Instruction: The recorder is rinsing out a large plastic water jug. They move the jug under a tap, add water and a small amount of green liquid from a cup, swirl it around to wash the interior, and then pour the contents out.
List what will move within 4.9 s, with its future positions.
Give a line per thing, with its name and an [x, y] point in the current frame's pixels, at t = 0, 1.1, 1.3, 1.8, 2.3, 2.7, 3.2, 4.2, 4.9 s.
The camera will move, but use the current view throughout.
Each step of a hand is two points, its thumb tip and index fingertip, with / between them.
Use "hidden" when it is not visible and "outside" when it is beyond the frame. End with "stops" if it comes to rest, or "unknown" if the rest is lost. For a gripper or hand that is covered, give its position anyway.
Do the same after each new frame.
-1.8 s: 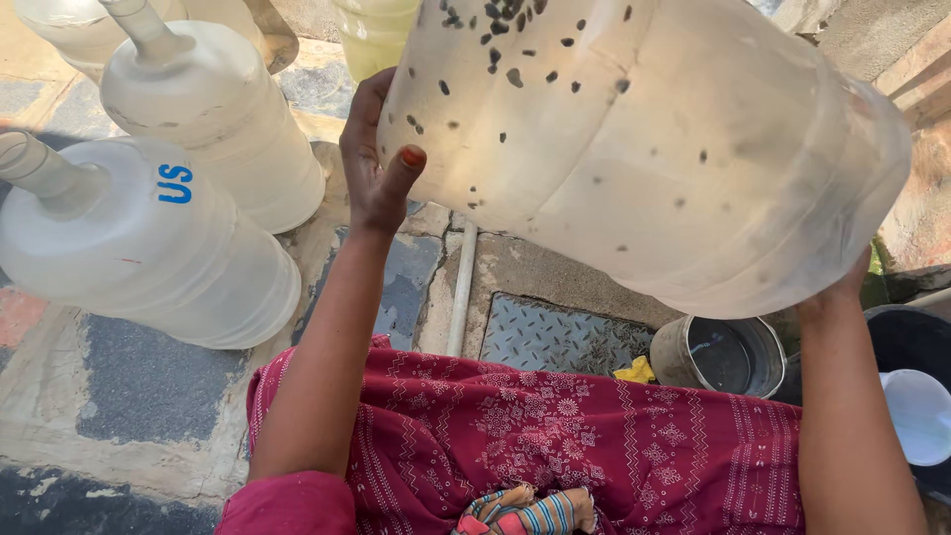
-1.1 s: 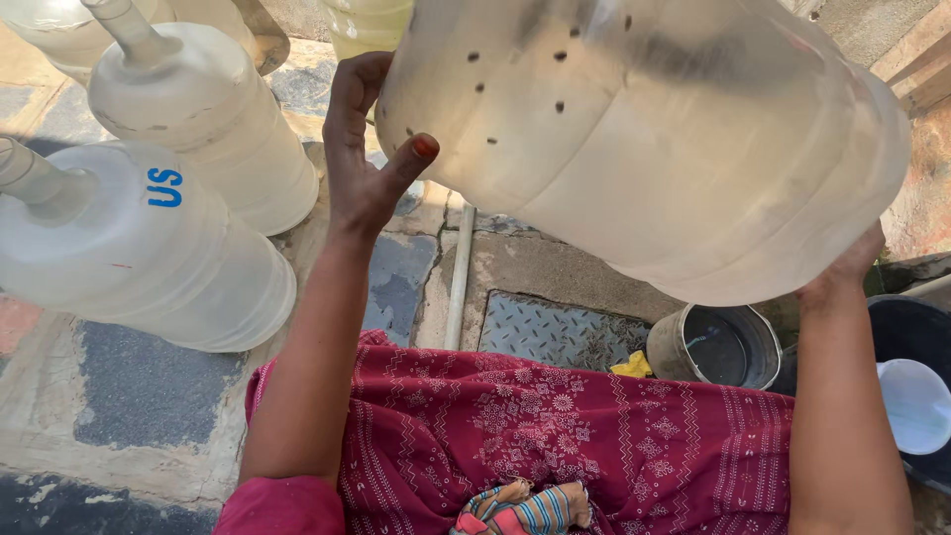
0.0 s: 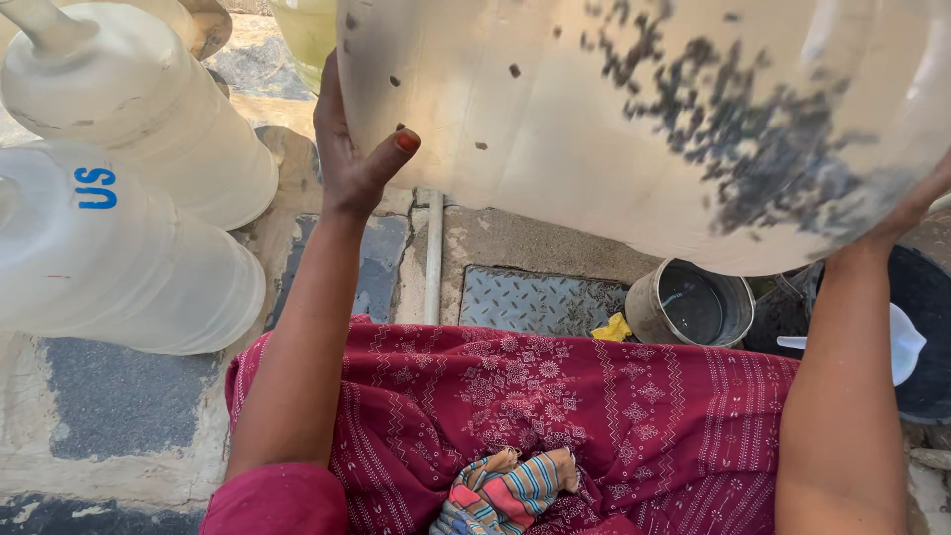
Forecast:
large translucent plastic water jug: [639, 97] [587, 90] [600, 102] [555, 214] [552, 205] [550, 200] [548, 208] [543, 210] [537, 204]
left hand: [412, 130]/[374, 38] [345, 110]/[290, 14] [383, 127]/[345, 49] [423, 152]/[381, 175] [422, 140]/[362, 143] [418, 138]/[356, 147] [417, 143]/[353, 151] [419, 143]/[364, 148] [414, 134]/[363, 140]
right hand: [929, 141]/[867, 118] [942, 122]/[904, 109] [886, 127]/[852, 112] [745, 196]/[729, 211] [731, 193]/[718, 209] [727, 193]/[718, 207] [722, 197]/[713, 214] [718, 200]/[707, 217] [716, 198]/[706, 219]

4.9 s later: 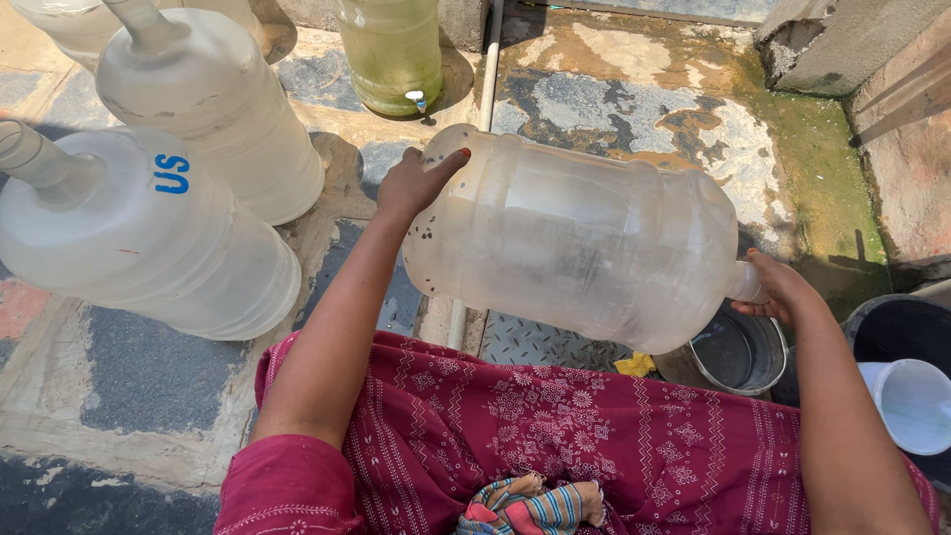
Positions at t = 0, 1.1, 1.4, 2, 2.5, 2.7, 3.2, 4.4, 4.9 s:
large translucent plastic water jug: [572, 238] [561, 206] [633, 108] [573, 219] [577, 218] [577, 215] [574, 219] [567, 221] [598, 159]
left hand: [467, 159]/[416, 159] [454, 126]/[416, 123] [410, 105]/[401, 32] [454, 142]/[421, 164] [455, 145]/[421, 167] [454, 146]/[420, 165] [454, 147]/[420, 167] [454, 148]/[417, 163] [444, 112]/[429, 105]
right hand: [750, 252]/[737, 273] [759, 232]/[739, 249] [880, 195]/[851, 195] [769, 233]/[747, 245] [768, 230]/[743, 248] [768, 230]/[745, 246] [761, 233]/[738, 249] [752, 241]/[736, 252] [802, 210]/[770, 216]

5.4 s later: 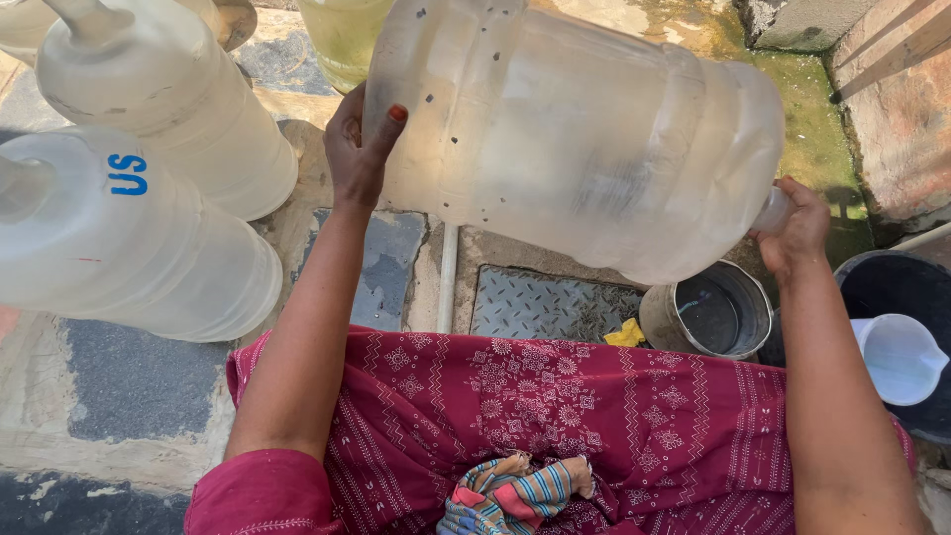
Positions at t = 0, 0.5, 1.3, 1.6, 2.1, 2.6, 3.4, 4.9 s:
large translucent plastic water jug: [575, 137] [554, 216] [562, 202] [589, 141] [550, 225] [553, 207] [551, 216] [543, 223]
left hand: [396, 112]/[389, 89] [430, 136]/[402, 162] [433, 132]/[408, 157] [368, 102]/[385, 84] [437, 149]/[385, 159] [435, 139]/[391, 150] [434, 146]/[388, 162] [431, 153]/[384, 169]
right hand: [793, 181]/[767, 175] [751, 212]/[720, 240] [761, 208]/[731, 230] [815, 184]/[785, 178] [732, 218]/[721, 233] [730, 215]/[719, 225] [727, 218]/[716, 224] [733, 218]/[710, 243]

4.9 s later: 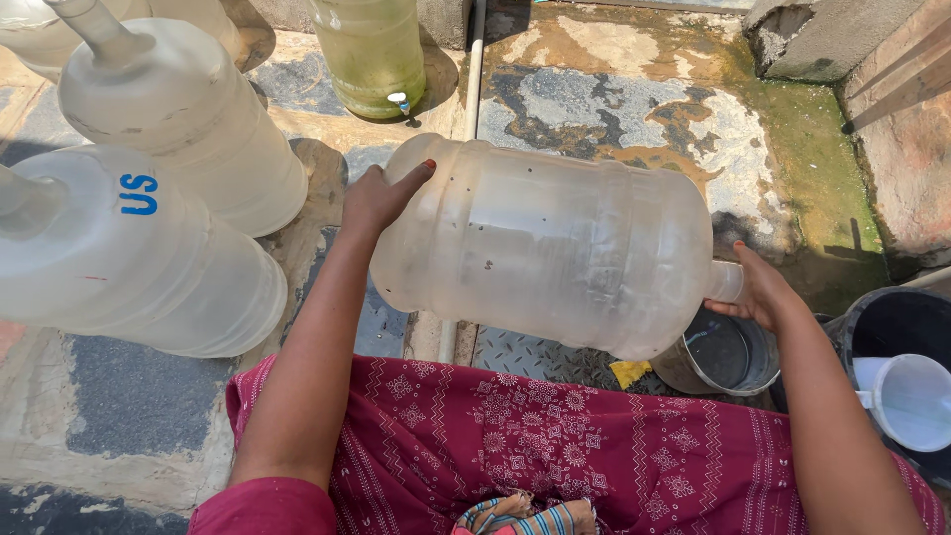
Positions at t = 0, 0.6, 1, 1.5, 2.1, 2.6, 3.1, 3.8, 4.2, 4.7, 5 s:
large translucent plastic water jug: [544, 245] [600, 137] [570, 212] [566, 203] [590, 160] [578, 163] [559, 246] [545, 252] stops
left hand: [432, 172]/[383, 185] [364, 132]/[360, 77] [430, 145]/[408, 150] [421, 137]/[403, 146] [361, 113]/[393, 107] [386, 116]/[390, 104] [438, 169]/[388, 184] [434, 173]/[386, 198] stops
right hand: [738, 246]/[714, 270] [839, 204]/[806, 184] [766, 238]/[738, 248] [761, 232]/[733, 246] [826, 210]/[788, 213] [790, 214]/[767, 212] [750, 246]/[720, 269] [727, 255]/[706, 289] stops

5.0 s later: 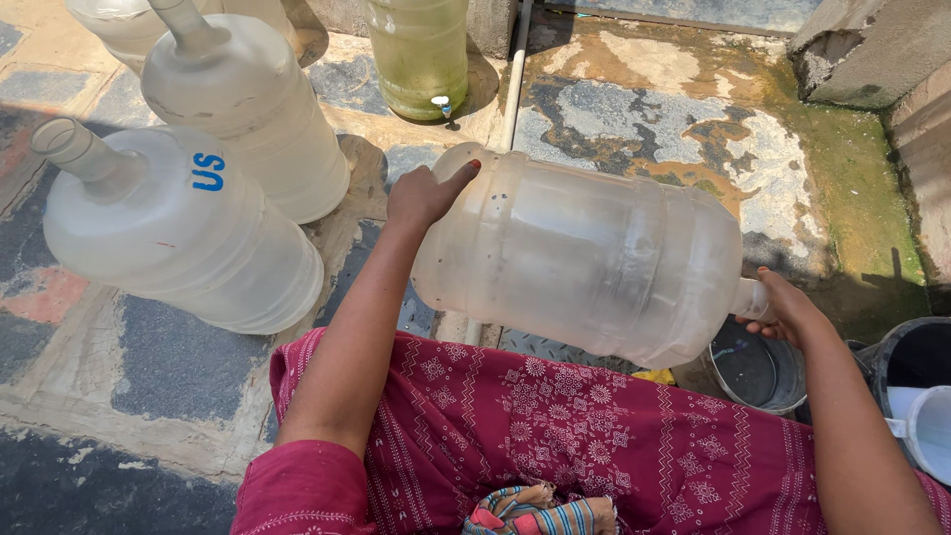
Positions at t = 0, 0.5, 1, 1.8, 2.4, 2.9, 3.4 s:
large translucent plastic water jug: [580, 256] [581, 254] [582, 249] [612, 177] [608, 233] [623, 207] [660, 159]
left hand: [479, 169]/[434, 193] [480, 168]/[434, 192] [481, 164]/[434, 185] [457, 134]/[439, 116] [498, 158]/[460, 176] [474, 138]/[464, 152] [458, 130]/[452, 86]
right hand: [762, 272]/[739, 302] [764, 273]/[741, 301] [766, 271]/[744, 296] [829, 239]/[802, 241] [813, 262]/[793, 267] [862, 247]/[823, 249] [915, 230]/[880, 218]

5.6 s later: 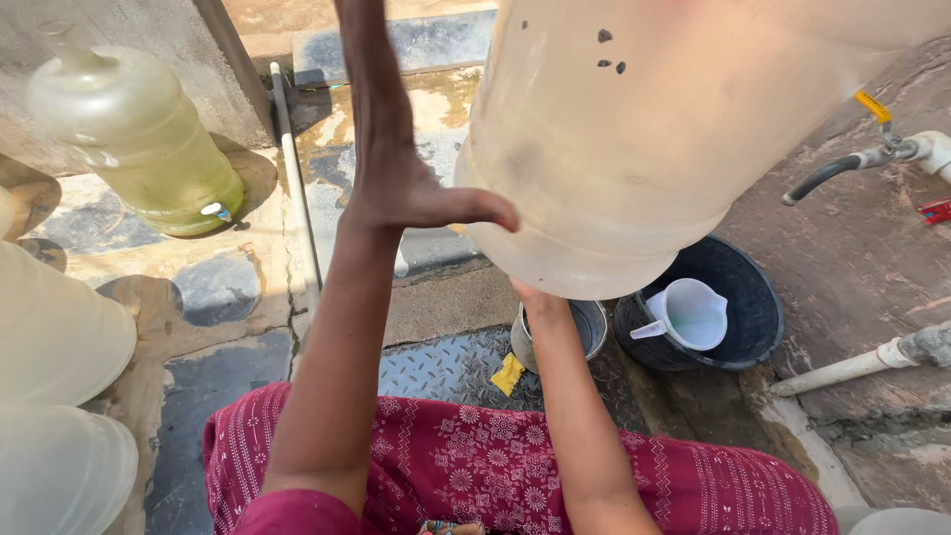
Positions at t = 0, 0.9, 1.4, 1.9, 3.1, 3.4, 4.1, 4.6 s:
large translucent plastic water jug: [661, 111] [640, 149] [612, 111] [579, 105] [639, 93] outside [643, 64] [646, 112]
right hand: [555, 220]/[535, 200] [606, 226]/[591, 213] [680, 183]/[682, 175] [906, 21]/[906, 23] [599, 198]/[577, 184] [608, 154]/[580, 139] [588, 164]/[568, 152] [603, 182]/[587, 170]

